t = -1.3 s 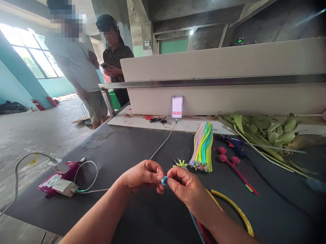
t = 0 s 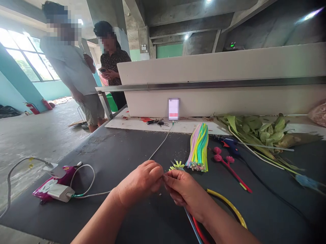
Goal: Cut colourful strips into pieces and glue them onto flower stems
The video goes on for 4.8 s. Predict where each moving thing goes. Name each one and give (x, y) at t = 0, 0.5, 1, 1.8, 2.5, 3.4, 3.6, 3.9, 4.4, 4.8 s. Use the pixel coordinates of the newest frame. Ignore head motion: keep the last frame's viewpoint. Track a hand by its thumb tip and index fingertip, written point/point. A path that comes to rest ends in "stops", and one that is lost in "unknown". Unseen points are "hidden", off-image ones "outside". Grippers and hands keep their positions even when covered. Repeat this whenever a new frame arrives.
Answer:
light blue pipe cleaner with coiled tip: (164, 176) (165, 178) (165, 174) (166, 176) (166, 170) (164, 166) (165, 165) (165, 172) (164, 180) (164, 183)
left hand: (158, 177)/(159, 182) (160, 180)/(165, 185) (164, 177)/(167, 171) (164, 174)/(162, 177) (166, 171)/(165, 174) (164, 166)/(164, 169) (161, 166)/(163, 156) (161, 172)/(167, 169) (162, 178)/(164, 183) (162, 190)/(165, 189)

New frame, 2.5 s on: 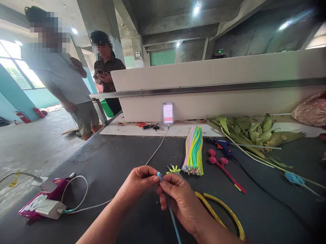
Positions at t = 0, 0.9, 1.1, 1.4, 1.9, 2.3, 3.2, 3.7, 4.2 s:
light blue pipe cleaner with coiled tip: (160, 176) (159, 172) (160, 171) (160, 179) (159, 187) (158, 190) (162, 175) stops
left hand: (160, 177)/(160, 180) (158, 173)/(158, 175) (155, 172)/(157, 162) (155, 178)/(162, 175) (157, 185)/(160, 190) (157, 197)/(160, 197) (159, 178)/(163, 180) (159, 181)/(160, 181) (159, 181)/(161, 177)
right hand: (161, 180)/(162, 185) (162, 178)/(161, 184) (162, 178)/(163, 183) (160, 179)/(164, 186) (162, 185)/(166, 191) (161, 183)/(164, 187) (162, 179)/(162, 187) (162, 179)/(163, 186) (161, 176)/(167, 191)

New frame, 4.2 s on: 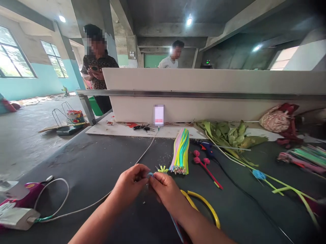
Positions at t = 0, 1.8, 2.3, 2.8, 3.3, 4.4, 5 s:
light blue pipe cleaner with coiled tip: (150, 175) hidden (147, 203) (148, 170) (152, 176) (152, 179) (152, 182)
red pipe cleaner stem with three pink buds: (205, 168) (116, 174) (106, 182) stops
left hand: (146, 180)/(149, 177) outside/(149, 239) (140, 210)/(150, 200) (149, 171)/(147, 175) (152, 176)/(153, 174) (149, 175)/(148, 176) (151, 175)/(148, 178)
right hand: (149, 175)/(154, 189) (109, 178)/(111, 182) unknown

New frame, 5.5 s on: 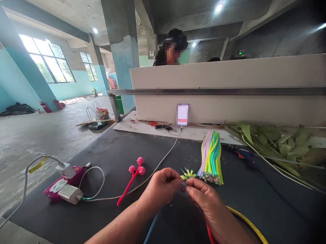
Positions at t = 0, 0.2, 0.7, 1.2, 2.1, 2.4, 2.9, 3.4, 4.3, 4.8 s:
light blue pipe cleaner with coiled tip: (183, 186) (185, 186) (186, 189) (188, 183) (189, 180) (190, 179) (192, 180) (189, 183) (189, 185) (187, 181)
left hand: (182, 180)/(179, 183) (182, 181)/(180, 184) (183, 182)/(183, 184) (185, 178)/(181, 183) (188, 179)/(183, 186) (188, 180)/(185, 186) (187, 184)/(183, 188) (181, 186)/(183, 189) (180, 185)/(182, 189) (181, 183)/(187, 185)
right hand: (186, 185)/(186, 192) (185, 185)/(186, 191) (187, 183)/(187, 191) (186, 184)/(186, 183) (188, 180)/(188, 182) (189, 180)/(188, 183) (190, 180)/(189, 183) (185, 182)/(186, 184) (187, 187)/(185, 186) (185, 183)/(186, 177)

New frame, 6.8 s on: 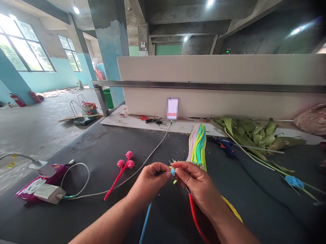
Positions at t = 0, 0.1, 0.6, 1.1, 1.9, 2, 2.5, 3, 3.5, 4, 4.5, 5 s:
light blue pipe cleaner with coiled tip: (173, 172) (172, 174) (175, 173) (175, 175) (174, 170) (175, 171) (175, 171) (173, 168) (179, 166) (206, 167) (185, 161) (182, 160)
left hand: (174, 173)/(171, 176) (174, 172)/(171, 175) (174, 173)/(171, 178) (175, 173)/(173, 179) (172, 169)/(171, 178) (173, 171)/(172, 179) (176, 175)/(175, 180) (178, 174)/(172, 179) (180, 184)/(177, 186) (170, 155)/(170, 156) (170, 174)/(173, 178) (169, 166)/(169, 168)
right hand: (177, 170)/(172, 168) (174, 173)/(170, 169) (177, 173)/(175, 175) (176, 174)/(178, 177) (175, 169)/(174, 170) (175, 169)/(174, 170) (177, 168)/(176, 169) (173, 171)/(173, 170) (178, 168)/(179, 172) (203, 156)/(200, 158) (188, 163)/(187, 167) (182, 163)/(182, 166)

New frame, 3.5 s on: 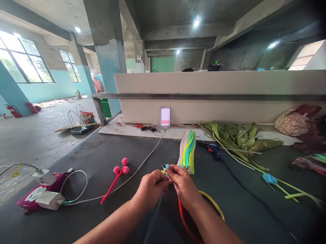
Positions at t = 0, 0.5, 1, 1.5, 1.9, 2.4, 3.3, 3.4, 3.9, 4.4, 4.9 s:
light blue pipe cleaner with coiled tip: (167, 167) (187, 166) (172, 163) (169, 162) (167, 165) (165, 167) (164, 170) (164, 170) (164, 170) (164, 170) (162, 169)
left hand: (168, 183)/(166, 185) (159, 158)/(159, 159) (162, 176)/(164, 180) (160, 168)/(160, 170) (159, 169)/(158, 168) (161, 166)/(159, 166) (162, 168)/(163, 168) (162, 169)/(163, 169) (162, 167)/(162, 169) (163, 168)/(162, 170) (161, 164)/(160, 168)
right hand: (166, 169)/(167, 172) (185, 157)/(183, 159) (173, 164)/(173, 167) (170, 164)/(169, 167) (168, 166)/(168, 169) (165, 169)/(166, 170) (164, 171)/(164, 173) (164, 170)/(164, 173) (164, 170)/(164, 173) stops

